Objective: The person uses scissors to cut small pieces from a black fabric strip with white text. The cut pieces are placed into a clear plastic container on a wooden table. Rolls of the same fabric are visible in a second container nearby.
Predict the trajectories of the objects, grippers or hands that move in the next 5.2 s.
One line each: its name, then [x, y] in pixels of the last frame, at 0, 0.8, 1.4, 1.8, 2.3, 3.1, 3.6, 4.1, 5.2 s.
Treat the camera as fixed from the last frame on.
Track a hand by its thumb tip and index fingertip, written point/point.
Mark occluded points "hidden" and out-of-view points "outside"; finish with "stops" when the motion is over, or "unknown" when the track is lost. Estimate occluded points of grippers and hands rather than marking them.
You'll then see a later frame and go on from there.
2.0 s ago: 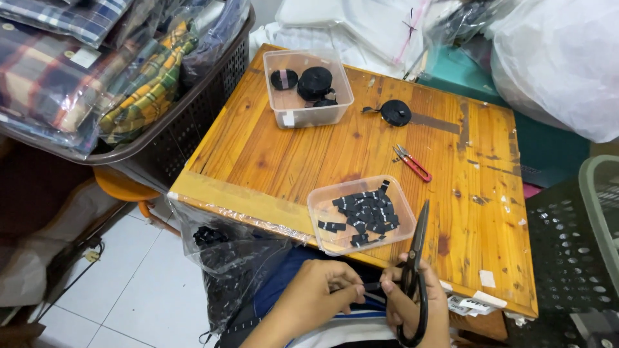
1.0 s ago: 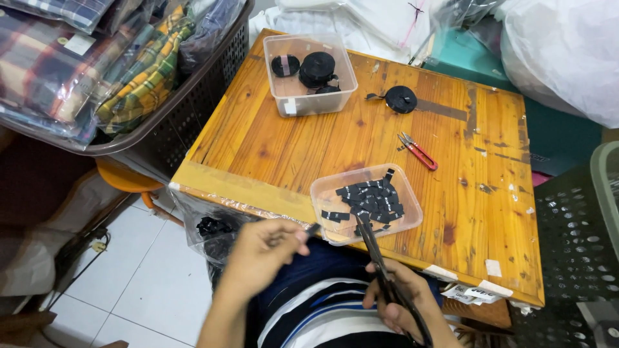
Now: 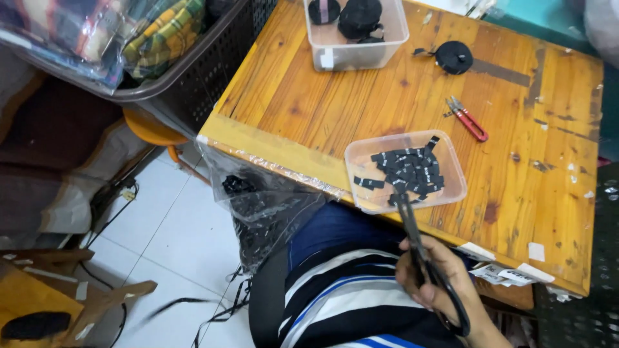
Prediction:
large black scissors: [422, 257] [408, 258] [411, 254] [411, 250] [407, 249] [409, 252] [408, 253] [427, 243] [459, 254]
black fabric label strip: [179, 303] [374, 200] [381, 208] [383, 200] [378, 198] [376, 198] [376, 198] [380, 204] [393, 214]
left hand: [32, 241]/[42, 235] [367, 204]/[373, 205] [378, 204]/[381, 201] [377, 198]/[383, 201] [373, 194]/[377, 195] [373, 191]/[377, 196] [373, 192]/[378, 196] [378, 199]/[385, 204] [388, 218]/[391, 222]
right hand: [423, 289]/[402, 245] [410, 279]/[388, 248] [414, 263]/[389, 246] [415, 256]/[390, 243] [409, 255]/[387, 245] [408, 257]/[387, 246] [403, 259]/[389, 250] [427, 256]/[409, 237] [455, 292]/[437, 239]

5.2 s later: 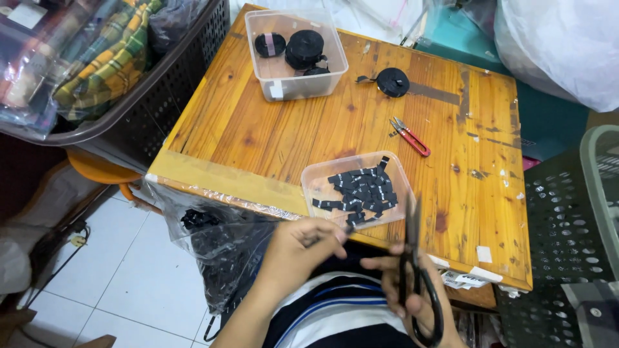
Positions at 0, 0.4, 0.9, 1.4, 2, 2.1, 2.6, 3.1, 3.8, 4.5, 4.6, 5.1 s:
large black scissors: [411, 263] [372, 271] [373, 268] [370, 266] [378, 261] [396, 252] [402, 234] [398, 261] [374, 268] [370, 264] stops
black fabric label strip: [348, 231] [327, 207] [340, 219] [338, 217] [335, 214] [345, 225] [367, 254] [343, 220] [339, 214] stops
left hand: [343, 236]/[347, 239] [322, 209]/[328, 212] [334, 224]/[335, 225] [335, 218]/[336, 224] [330, 216]/[332, 219] [338, 227]/[340, 232] [361, 258]/[362, 259] [336, 227]/[339, 224] [332, 214]/[334, 219] stops
right hand: [409, 302]/[391, 251] [382, 290]/[351, 262] [371, 272]/[350, 263] [368, 269]/[350, 265] [369, 270]/[357, 260] [384, 261]/[374, 241] [374, 247]/[384, 217] [397, 295]/[377, 257] [377, 283]/[355, 266] [367, 269]/[351, 268] [367, 270]/[351, 268] [367, 274]/[352, 270]

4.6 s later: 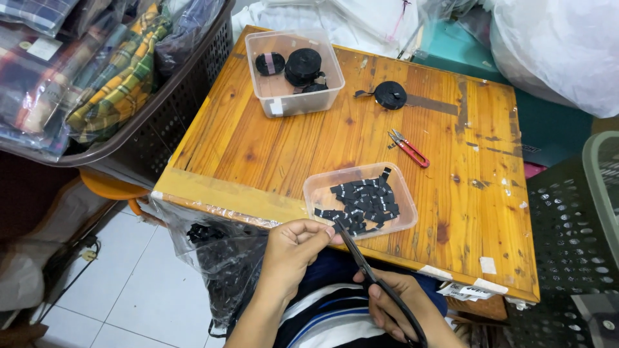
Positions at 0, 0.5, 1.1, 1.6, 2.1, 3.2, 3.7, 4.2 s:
large black scissors: [371, 277] [370, 278] [371, 278] [371, 277] [370, 276] [390, 270] [392, 238] [410, 228]
black fabric label strip: [337, 229] [336, 228] [336, 227] [336, 226] [337, 225] [340, 252] [355, 254] [360, 251]
left hand: [331, 230]/[335, 232] [331, 229]/[336, 233] [331, 227]/[333, 230] [332, 227]/[335, 230] [331, 225]/[334, 229] [335, 253]/[339, 256] [351, 257]/[353, 261] [343, 257]/[346, 262]
right hand: [368, 283]/[353, 282] [368, 288]/[353, 284] [368, 291]/[356, 282] [369, 278]/[356, 286] [368, 278]/[352, 280] [386, 285]/[373, 274] [359, 259]/[369, 230] [380, 251]/[388, 223]

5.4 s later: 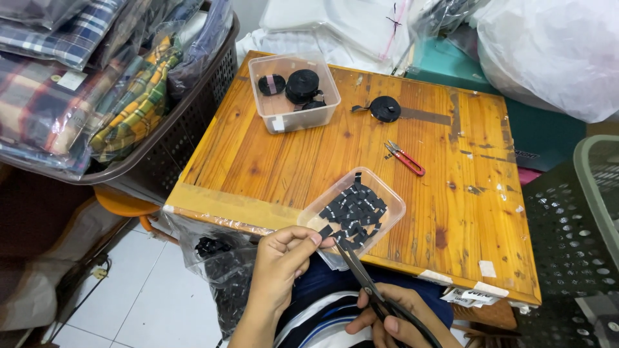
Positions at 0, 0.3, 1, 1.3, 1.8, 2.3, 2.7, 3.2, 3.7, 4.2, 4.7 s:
large black scissors: [375, 298] [376, 298] [371, 292] [372, 291] [387, 280] [410, 265] [410, 278] [374, 299] [373, 293] [369, 290] [369, 289]
black fabric label strip: [325, 233] [335, 241] [337, 242] [336, 241] [338, 245] [370, 288] [355, 266] [324, 233] [336, 241] stops
left hand: [318, 236]/[320, 242] [332, 246]/[335, 251] [334, 246]/[333, 251] [334, 245]/[333, 250] [335, 248]/[336, 252] [364, 291]/[367, 294] [344, 271]/[349, 273] [314, 237]/[317, 241] [331, 245]/[336, 249] stops
right hand: [383, 318]/[359, 304] [381, 315]/[358, 304] [371, 295]/[355, 305] [369, 293]/[356, 307] [380, 292]/[367, 283] [376, 281]/[386, 258] [414, 306]/[388, 273] [385, 321]/[355, 303] [377, 300]/[355, 301] [365, 289]/[354, 301] [363, 288]/[353, 302]

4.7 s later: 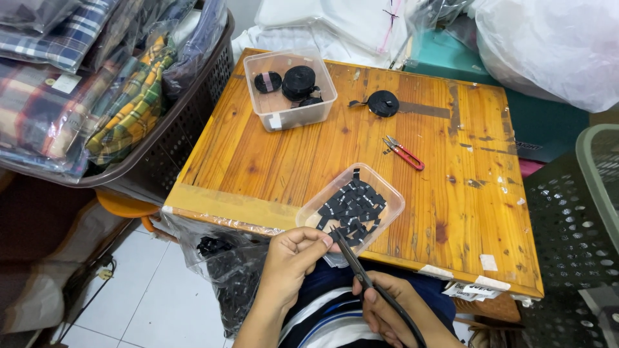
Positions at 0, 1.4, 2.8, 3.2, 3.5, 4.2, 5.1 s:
large black scissors: [368, 285] [402, 253] [371, 290] [368, 288] [368, 287] [386, 265] [367, 293]
black fabric label strip: [334, 237] [362, 273] [335, 241] [334, 239] [333, 238] [364, 273] [320, 229]
left hand: [329, 238]/[334, 243] [360, 278]/[363, 279] [333, 246]/[335, 251] [331, 243]/[332, 250] [331, 241]/[332, 249] [361, 275]/[364, 276] [315, 236]/[317, 240]
right hand: [360, 284]/[352, 298] [367, 271]/[380, 244] [368, 295]/[356, 305] [364, 290]/[354, 304] [361, 289]/[355, 304] [362, 272]/[362, 276] [364, 301]/[350, 313]

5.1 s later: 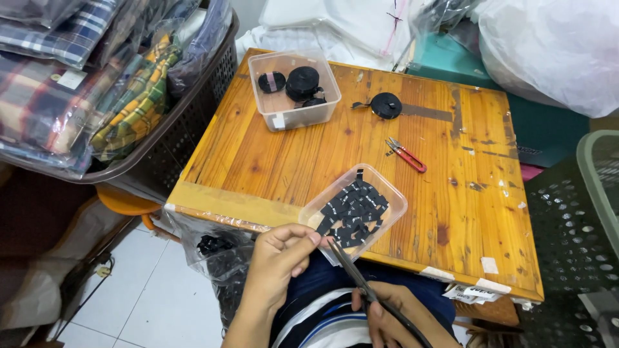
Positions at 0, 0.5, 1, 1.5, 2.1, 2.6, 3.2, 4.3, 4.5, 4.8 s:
large black scissors: [368, 294] [369, 288] [369, 289] [371, 289] [372, 290] [371, 289] [371, 288] [398, 266] [382, 296] [370, 290]
black fabric label strip: [323, 229] [335, 242] [336, 242] [336, 241] [336, 241] [337, 241] [334, 238] [362, 269] [331, 240] [326, 227]
left hand: [318, 236]/[319, 240] [336, 248]/[336, 253] [336, 246]/[337, 253] [336, 246]/[335, 253] [335, 245]/[335, 251] [337, 244]/[336, 252] [335, 241]/[335, 250] [351, 273]/[353, 277] [325, 247]/[330, 245] [320, 234]/[326, 237]
right hand: [366, 301]/[351, 313] [367, 286]/[350, 305] [368, 290]/[352, 305] [375, 294]/[354, 306] [382, 292]/[356, 306] [375, 285]/[358, 307] [369, 287]/[360, 308] [381, 281]/[379, 279] [386, 320]/[365, 310] [381, 298]/[353, 311]

